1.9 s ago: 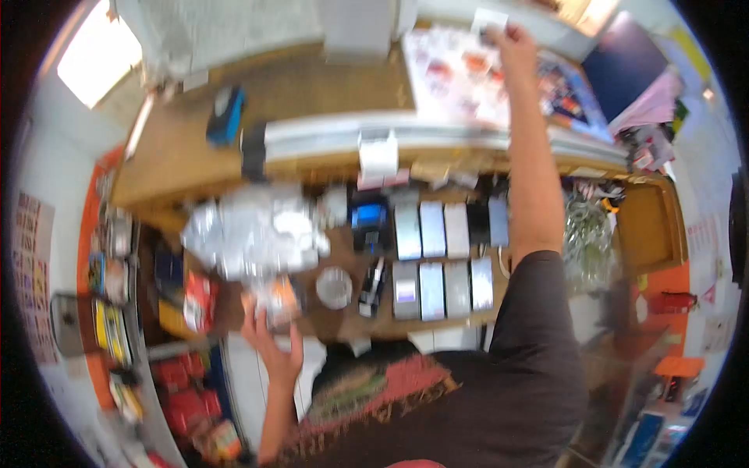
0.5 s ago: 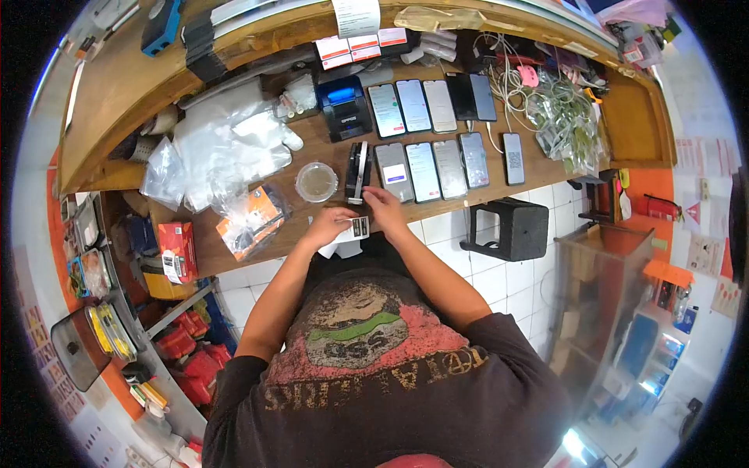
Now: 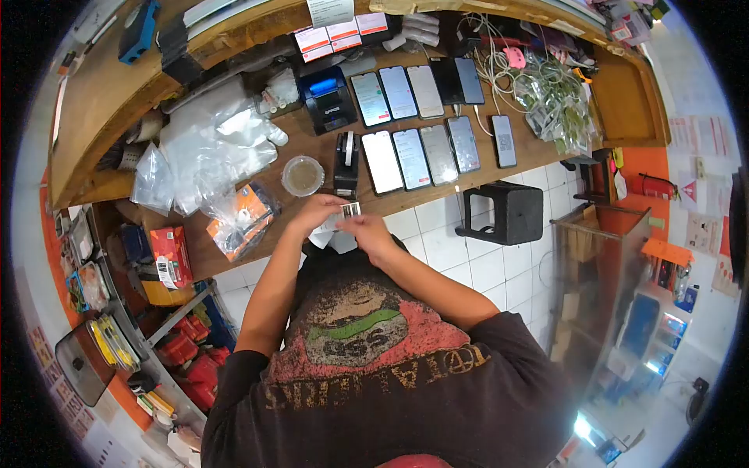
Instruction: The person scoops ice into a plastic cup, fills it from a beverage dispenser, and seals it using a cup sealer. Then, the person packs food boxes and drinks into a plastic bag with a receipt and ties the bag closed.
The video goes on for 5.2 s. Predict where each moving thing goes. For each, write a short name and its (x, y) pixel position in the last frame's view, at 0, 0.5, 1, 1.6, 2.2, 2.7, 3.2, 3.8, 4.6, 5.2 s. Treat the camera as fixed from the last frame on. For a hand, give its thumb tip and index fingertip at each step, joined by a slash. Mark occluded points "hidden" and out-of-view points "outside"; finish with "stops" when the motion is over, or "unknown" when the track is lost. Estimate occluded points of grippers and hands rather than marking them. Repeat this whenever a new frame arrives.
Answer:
white printed receipt: (341, 218) (344, 223) (352, 233) (310, 230) (219, 249) (225, 236) (237, 255) (375, 69) outside outside
orange food box in a tied clear bag: (240, 222) (240, 222) (240, 222) (240, 222) (240, 222) (240, 222) (244, 229) (327, 28) outside outside
red food box with receipt label: (171, 257) (171, 257) (171, 257) (171, 257) (171, 257) (171, 257) (171, 257) (171, 257) (171, 257) (191, 246)
left hand: (340, 209)/(346, 205) (346, 206)/(347, 208) (346, 220)/(345, 223) (298, 224)/(300, 222) (206, 247)/(204, 244) (213, 224)/(214, 219) (220, 241)/(229, 235) (219, 237)/(218, 212) (192, 278)/(185, 272) (198, 270)/(166, 248)
right hand: (340, 221)/(340, 226) (347, 239)/(349, 240) (429, 159)/(430, 158) (320, 221)/(315, 215) (231, 264)/(232, 268) (237, 252)/(251, 255) (253, 257)/(264, 256) (407, 62)/(379, 24) outside outside

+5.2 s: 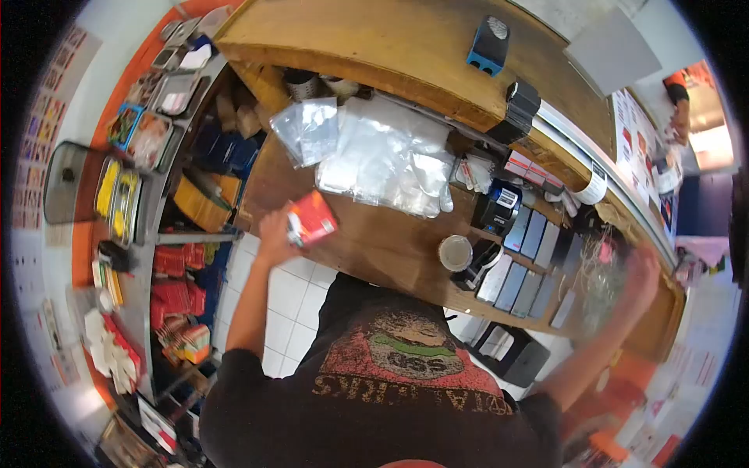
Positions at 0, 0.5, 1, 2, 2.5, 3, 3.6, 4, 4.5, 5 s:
red food box with receipt label: (310, 219) (379, 236) stops
clear plastic carrier bag: hidden hidden (397, 167) (387, 209) (327, 180) (257, 213) (281, 229) (269, 266) (323, 351) (305, 415)
left hand: (304, 246)/(292, 202) (393, 208)/(393, 186) (392, 177)/(391, 176) (327, 165)/(334, 168) (268, 172)/(273, 177) (258, 213)/(260, 215) (283, 245)/(278, 252) (277, 285)/(275, 287) (292, 363)/(299, 363) (300, 433)/(309, 439)
right hand: (649, 259)/(650, 246) (456, 278)/(456, 268) (399, 237)/(393, 234) (430, 196)/(412, 191) (379, 150)/(371, 155) (265, 217)/(270, 211) (286, 232)/(287, 231) (284, 272)/(285, 270) (330, 334)/(328, 324) (302, 395)/(298, 390)

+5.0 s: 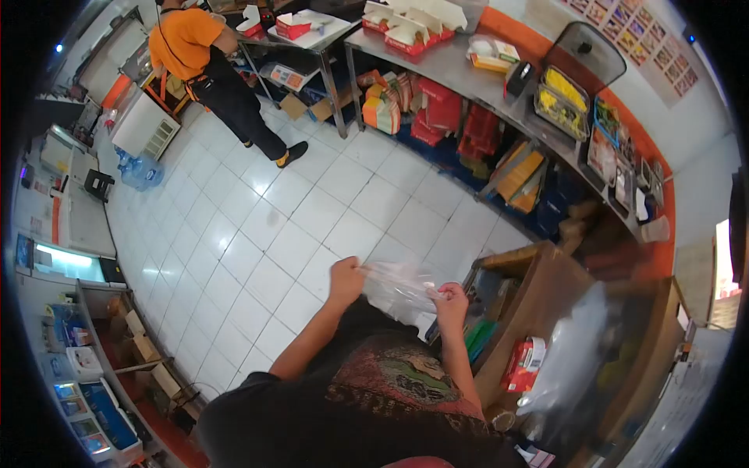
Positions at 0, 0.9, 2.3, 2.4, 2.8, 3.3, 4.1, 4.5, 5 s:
clear plastic carrier bag: (399, 287) (278, 170) (271, 145) (281, 139) (376, 160) (522, 323) (564, 347) (555, 375) (547, 408)
water bottle with blue cap: hidden hidden (306, 111) (314, 106) (394, 192) (508, 349) (509, 379) (503, 399) (501, 436)
left hand: (364, 266)/(352, 275) (265, 180)/(266, 177) (267, 155)/(266, 152) (272, 147)/(272, 144) (361, 156)/(369, 153) (519, 296)/(531, 297) (589, 328)/(588, 316) (569, 355)/(574, 353) (574, 369)/(579, 373)
right hand: (428, 292)/(437, 291) (284, 151)/(286, 153) (313, 92)/(314, 94) (321, 81)/(319, 82) (379, 179)/(394, 165) (513, 344)/(516, 349) (535, 377)/(529, 384) (527, 405)/(523, 409) (522, 442)/(517, 445)

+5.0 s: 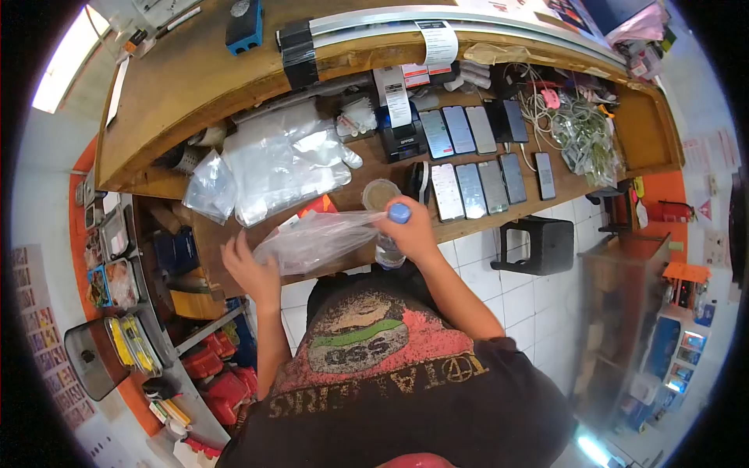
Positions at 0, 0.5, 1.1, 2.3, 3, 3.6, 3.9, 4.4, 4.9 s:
red food box with receipt label: (314, 215) (314, 215) (314, 215) (314, 215) (314, 215) (314, 215) (309, 232) (278, 231) (191, 250)
clear plastic carrier bag: (316, 240) (260, 257) (214, 252) (212, 258) (225, 259) (229, 264) (219, 268) (222, 271) (215, 274)
water bottle with blue cap: (393, 236) (308, 233) (288, 268) (305, 230) (350, 178) (348, 183) stops
left hand: (254, 250)/(250, 242) (230, 265)/(238, 265) (215, 282)/(206, 296) (180, 276)/(180, 269) (194, 269)/(195, 264) (196, 267)/(200, 263) (185, 266)/(192, 270) (188, 275)/(198, 274) (202, 263)/(218, 259)
right hand: (379, 217)/(388, 215) (291, 247)/(298, 223) (244, 272)/(239, 241) (272, 210)/(277, 208) (330, 168)/(335, 168) (324, 181)/(326, 172) (305, 253)/(288, 235) (283, 254)/(264, 230) (200, 279)/(191, 241)

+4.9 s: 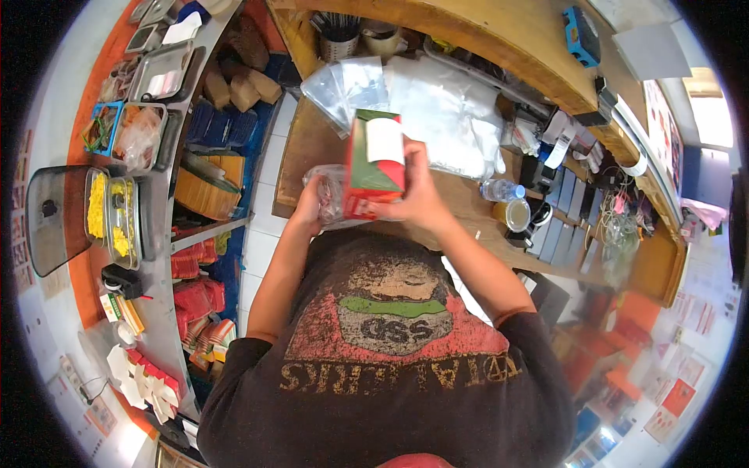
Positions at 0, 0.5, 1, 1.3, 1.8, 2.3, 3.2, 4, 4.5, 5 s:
red food box with receipt label: (376, 164) (361, 195) (360, 195) (367, 194) (373, 195) (360, 189) (365, 168) (386, 200) (396, 196) (396, 196)
clear plastic carrier bag: (325, 193) (359, 196) (360, 192) (368, 194) (389, 203) (381, 197) (386, 190) (406, 209) (431, 217) (429, 225)
left hand: (317, 172)/(337, 178) (317, 175)/(327, 177) (316, 184)/(313, 178) (320, 195)/(322, 189) (332, 190)/(343, 173) (302, 193)/(308, 181) (364, 221)/(363, 226) (337, 162)/(339, 136) (392, 222)/(398, 169) (368, 228)/(370, 163)
right hand: (369, 207)/(395, 157) (365, 222)/(361, 189) (360, 212)/(365, 178) (414, 203)/(422, 186) (447, 218)/(452, 207) (369, 222)/(366, 191) (371, 186)/(383, 146) (441, 262)/(451, 251) (460, 263)/(463, 258) (501, 203)/(525, 189)

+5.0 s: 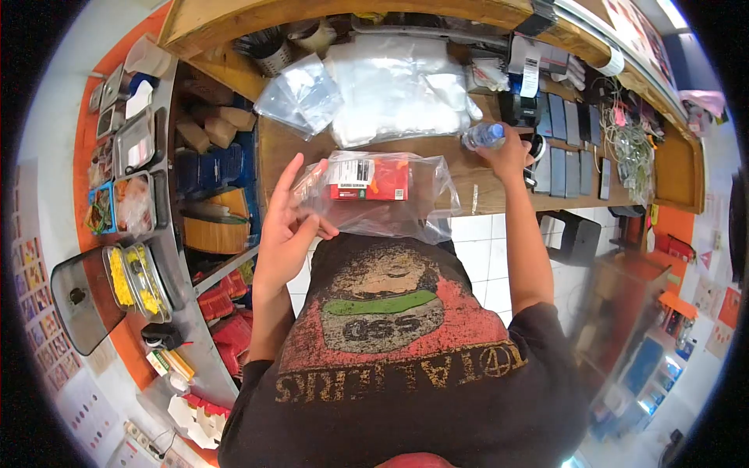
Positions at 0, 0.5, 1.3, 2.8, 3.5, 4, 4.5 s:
clear plastic carrier bag: (380, 195) (361, 198) (340, 191) (364, 168) (363, 181) (373, 183) (365, 175)
water bottle with blue cap: (482, 137) (492, 132) (339, 178) (347, 164) (347, 164) (347, 164) hidden
small clear wrapped packet: hidden hidden hidden (464, 54) (356, 197) (357, 187) hidden
left hand: (318, 218)/(299, 157) (298, 208)/(283, 153) (301, 204)/(289, 154) (331, 235)/(335, 232) (324, 210)/(333, 204) (317, 222)/(323, 220) (336, 225)/(343, 220)
right hand: (482, 149)/(503, 126) (491, 143)/(504, 121) (360, 202)/(354, 168) (468, 59)/(466, 55) (368, 203)/(363, 198) (466, 219)/(456, 201) (376, 188)/(376, 151)

